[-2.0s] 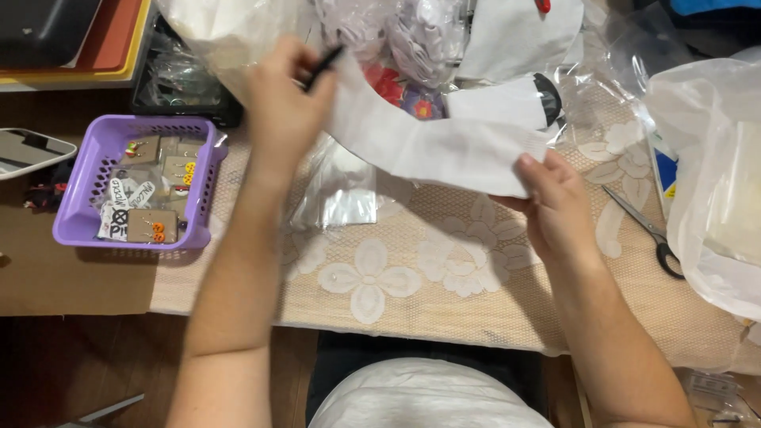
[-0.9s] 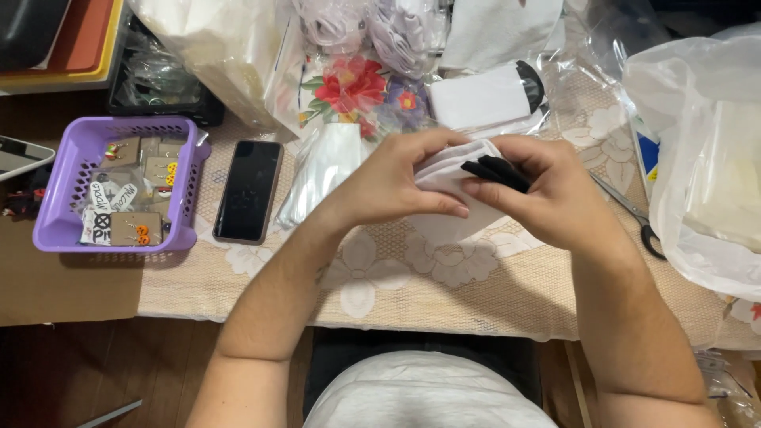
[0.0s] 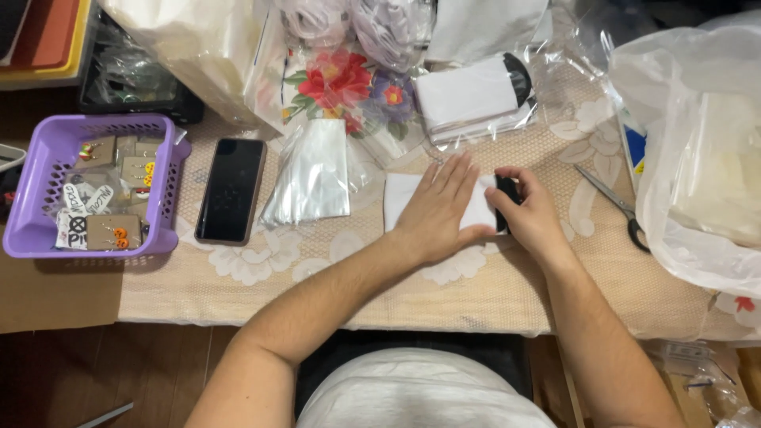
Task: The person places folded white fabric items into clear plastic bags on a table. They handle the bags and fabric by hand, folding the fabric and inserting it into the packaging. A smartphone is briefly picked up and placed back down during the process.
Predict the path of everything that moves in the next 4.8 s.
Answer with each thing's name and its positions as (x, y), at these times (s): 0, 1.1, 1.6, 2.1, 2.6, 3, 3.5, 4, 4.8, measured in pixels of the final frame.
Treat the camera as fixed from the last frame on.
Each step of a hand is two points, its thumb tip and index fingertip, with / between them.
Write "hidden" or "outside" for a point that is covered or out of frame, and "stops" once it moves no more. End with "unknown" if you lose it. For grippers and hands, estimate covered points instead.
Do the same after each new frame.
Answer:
white socks with black tips: (449, 204) (464, 210) stops
clear plastic bag: (392, 145) (391, 138) (422, 151) (391, 179) (391, 185) (434, 106) (458, 101) (444, 100) (445, 158)
left hand: (502, 229)/(484, 169) (381, 157)/(382, 163) (432, 119)/(430, 113) (450, 131)/(439, 127) (419, 153)/(418, 113) (352, 63)/(355, 58) (393, 84)/(395, 70) (360, 47)/(363, 40) (486, 137)/(464, 114)
right hand: (487, 190)/(498, 171) (417, 169)/(419, 117) (492, 164)/(477, 84) (496, 145)/(483, 132) (484, 132)/(483, 136) (525, 100)/(523, 93) (540, 98)/(541, 100) (534, 96)/(531, 91) (484, 114)/(484, 130)

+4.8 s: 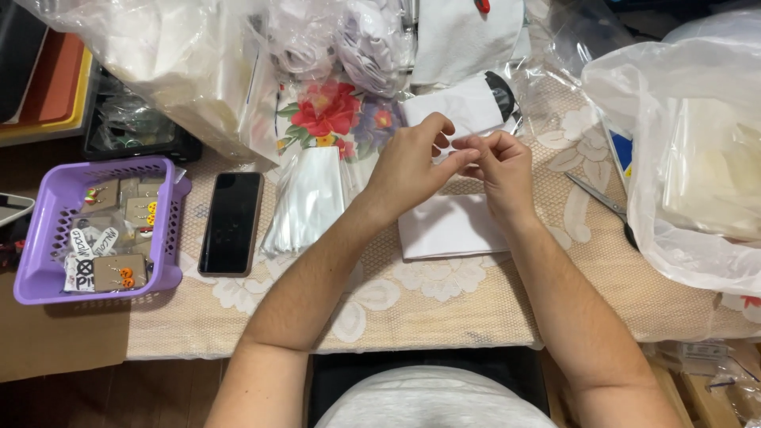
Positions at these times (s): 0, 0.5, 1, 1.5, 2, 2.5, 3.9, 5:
white socks with black tips: (459, 227) (459, 227) (459, 227) (459, 227) (458, 224) (458, 235) (437, 228) (441, 216)
clear plastic bag: (434, 178) (433, 176) (431, 152) (421, 151) (393, 166) (391, 194) (401, 199) (419, 167)
left hand: (473, 156)/(450, 135) (460, 144)/(453, 136) (416, 136)/(421, 114) (409, 138)/(418, 131) (381, 144)/(406, 142) (402, 185)/(414, 168) (407, 246)/(450, 204) (414, 224)/(425, 178)
right hand: (470, 132)/(472, 147) (448, 156)/(447, 149) (455, 149)/(453, 155) (442, 163)/(443, 166) (442, 232)/(443, 184) (463, 251)/(456, 227) (445, 199)/(437, 191) (495, 215)/(456, 194)

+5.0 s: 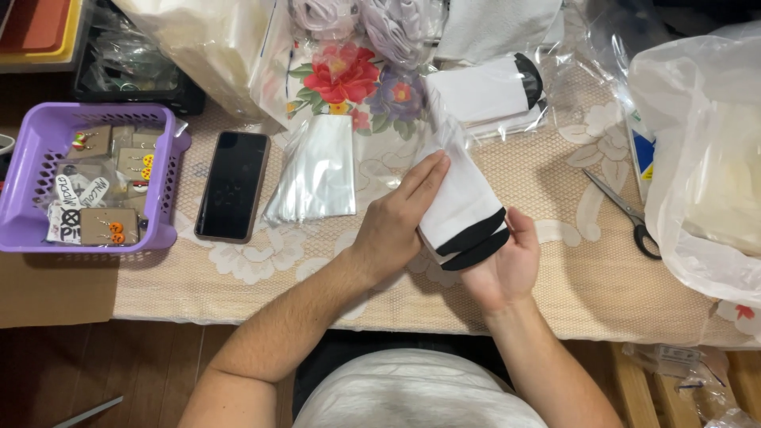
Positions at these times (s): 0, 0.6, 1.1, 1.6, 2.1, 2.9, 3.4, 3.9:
white socks with black tips: (459, 202) (460, 191) (449, 179) (445, 185) (426, 200) (450, 205) (450, 205) (440, 204)
clear plastic bag: (440, 149) (435, 164) (447, 190) (454, 206) (448, 209) stops
left hand: (428, 208)/(446, 161) (427, 213)/(463, 178) (447, 262)/(507, 233) (426, 230)/(421, 170) (384, 178)/(380, 168) (409, 207)/(404, 157) (463, 238)/(443, 173) (392, 214)/(361, 164)
right hand: (512, 207)/(473, 181) (503, 207)/(462, 186) (497, 208)/(468, 199) (494, 188)/(447, 184) (504, 175)/(451, 182) (507, 186)/(522, 151) (450, 201)/(469, 160) (504, 187)/(516, 189)

